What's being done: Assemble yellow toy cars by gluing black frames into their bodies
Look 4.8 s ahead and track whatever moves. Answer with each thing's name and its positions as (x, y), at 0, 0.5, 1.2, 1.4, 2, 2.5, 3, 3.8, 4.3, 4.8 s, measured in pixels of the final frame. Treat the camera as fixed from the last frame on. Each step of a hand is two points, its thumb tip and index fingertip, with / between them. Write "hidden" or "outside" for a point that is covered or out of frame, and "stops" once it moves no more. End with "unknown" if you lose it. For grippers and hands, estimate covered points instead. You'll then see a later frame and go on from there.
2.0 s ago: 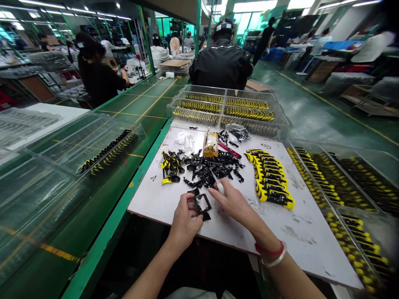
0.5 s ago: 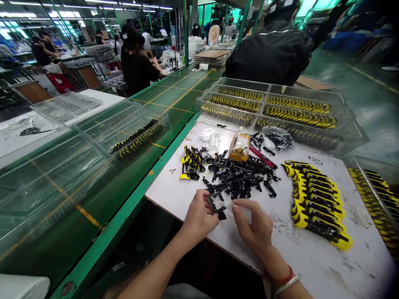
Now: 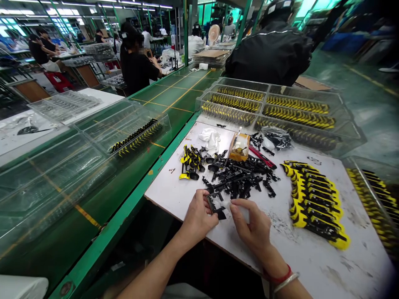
white glue bottle: (243, 213) (245, 214) (264, 216) (260, 218) (255, 218) (256, 219) (255, 186) (254, 149) (271, 191) (254, 193)
thin metal pick: hidden hidden hidden hidden hidden hidden hidden (243, 146) (245, 188) (230, 190)
right hand: (233, 206)/(233, 203) (235, 205)/(234, 203) (254, 208)/(252, 208) (250, 210)/(248, 210) (245, 211)/(243, 211) (246, 212)/(244, 212) unknown

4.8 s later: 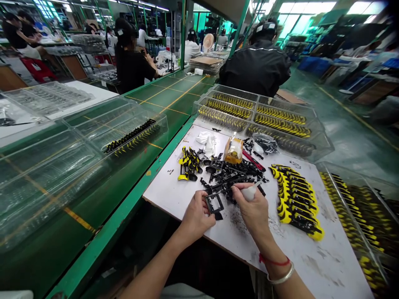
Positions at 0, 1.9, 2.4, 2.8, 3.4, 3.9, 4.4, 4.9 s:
yellow and black toy car body: (214, 203) (214, 205) (214, 205) (214, 204) (225, 217) (227, 224) (229, 224) (230, 227)
white glue bottle: (250, 193) hidden (253, 151) (243, 175) (249, 219) (253, 233) (249, 225) (246, 227)
thin metal pick: (229, 190) hidden (245, 144) hidden hidden hidden hidden hidden
left hand: (213, 216)/(209, 196) (213, 216)/(209, 196) (212, 216)/(209, 196) (212, 216)/(208, 196) (221, 232)/(221, 204) (224, 223)/(219, 203) (223, 232)/(226, 207) (222, 234)/(228, 210)

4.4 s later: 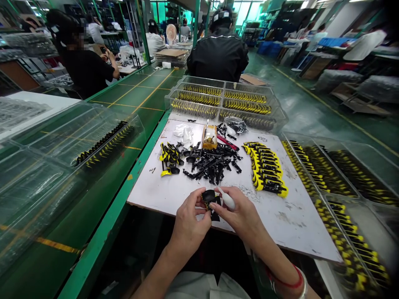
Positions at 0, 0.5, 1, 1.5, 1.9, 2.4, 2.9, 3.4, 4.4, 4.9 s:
yellow and black toy car body: (211, 203) (212, 206) (212, 206) (211, 207) (214, 210) (222, 199) (239, 204) (261, 210) (276, 193) (276, 193)
white glue bottle: (228, 200) (226, 202) (226, 202) (223, 203) (239, 203) (250, 207) (264, 217) (281, 221) (300, 201) (305, 204)
left hand: (207, 212)/(206, 190) (207, 214)/(209, 192) (208, 215)/(209, 193) (208, 216)/(210, 195) (210, 214)/(206, 193) (219, 210)/(231, 196) (224, 205)/(220, 195) (247, 211)/(242, 202) (173, 179)/(171, 169) (165, 175)/(169, 170)
right hand: (214, 202)/(215, 191) (216, 203)/(216, 200) (217, 204)/(217, 200) (218, 205)/(217, 203) (224, 200)/(226, 206) (233, 203)/(232, 198) (248, 214)/(247, 208) (269, 218)/(270, 214) (282, 197)/(292, 194) unknown

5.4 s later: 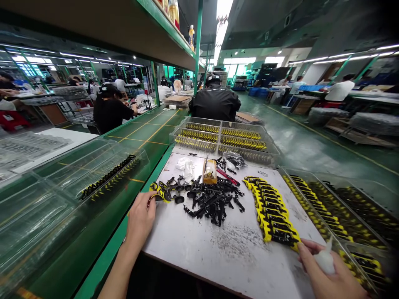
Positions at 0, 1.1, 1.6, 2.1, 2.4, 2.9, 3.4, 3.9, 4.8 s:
white glue bottle: (325, 260) (253, 259) (254, 277) (252, 234) (238, 225) (242, 222) (261, 245) (255, 264) (255, 296)
yellow and black toy car body: (158, 194) (218, 239) (221, 269) (193, 239) (185, 239) (186, 237) (210, 241) (208, 239) (211, 246)
black plastic frame piece: hidden hidden hidden hidden hidden (234, 216) (230, 235) (221, 249) (228, 271)
yellow and black toy car body: (163, 191) (147, 201) stops
right hand: (301, 248)/(304, 244) (235, 248)/(230, 247) (240, 285)/(237, 279) (240, 230)/(239, 234) (231, 223)/(229, 223) (234, 218)/(233, 220) (242, 239)/(240, 239) (235, 257)/(232, 253) (242, 278)/(237, 272)

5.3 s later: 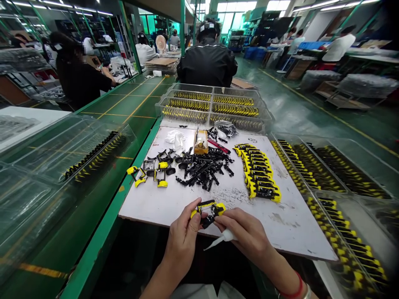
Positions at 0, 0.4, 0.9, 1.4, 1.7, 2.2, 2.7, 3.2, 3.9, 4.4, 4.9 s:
white glue bottle: (226, 237) (224, 222) (221, 217) (233, 206) (229, 209) (232, 210) (232, 208) (234, 205) (211, 196) (205, 193) (228, 201)
yellow and black toy car body: (208, 209) (205, 209) (204, 213) (205, 209) (207, 211) (209, 211) (210, 206) (212, 210) (205, 216) (203, 216) (201, 205)
black plastic frame piece: (209, 219) (206, 215) (205, 218) (208, 215) (209, 218) (210, 218) (212, 212) hidden hidden hidden hidden
left hand: (197, 214)/(199, 200) (200, 212)/(199, 200) (201, 206)/(204, 203) (206, 211)/(202, 200) (207, 214)/(203, 202) (209, 215)/(201, 199) (204, 218)/(207, 206) (202, 220)/(212, 205) (202, 222)/(197, 201) (200, 228)/(200, 205) (202, 218)/(195, 198)
right hand: (222, 226)/(214, 220) (220, 218)/(214, 218) (216, 218)/(215, 217) (220, 207)/(218, 201) (214, 213)/(213, 210) (217, 217)/(217, 210) (215, 210)/(217, 205) (218, 205)/(217, 207) (207, 197)/(211, 203) (202, 195)/(205, 198) (220, 200)/(225, 192)

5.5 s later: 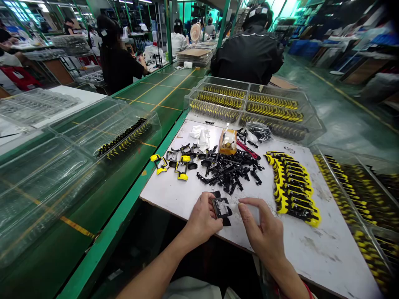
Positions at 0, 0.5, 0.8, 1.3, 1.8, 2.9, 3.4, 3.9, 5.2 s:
white glue bottle: (251, 213) (251, 212) (252, 213) (250, 212) (270, 226) (263, 232) (281, 203) (250, 152) (261, 196)
thin metal pick: hidden hidden hidden hidden hidden hidden hidden (236, 144) (231, 193)
right hand: (242, 206)/(241, 204) (241, 205)/(240, 203) (241, 205)/(241, 202) (240, 204)/(239, 202) (256, 217)/(255, 213) (249, 224)/(248, 221) (285, 193)/(278, 193) (238, 150)/(239, 149) (241, 188)/(241, 188)

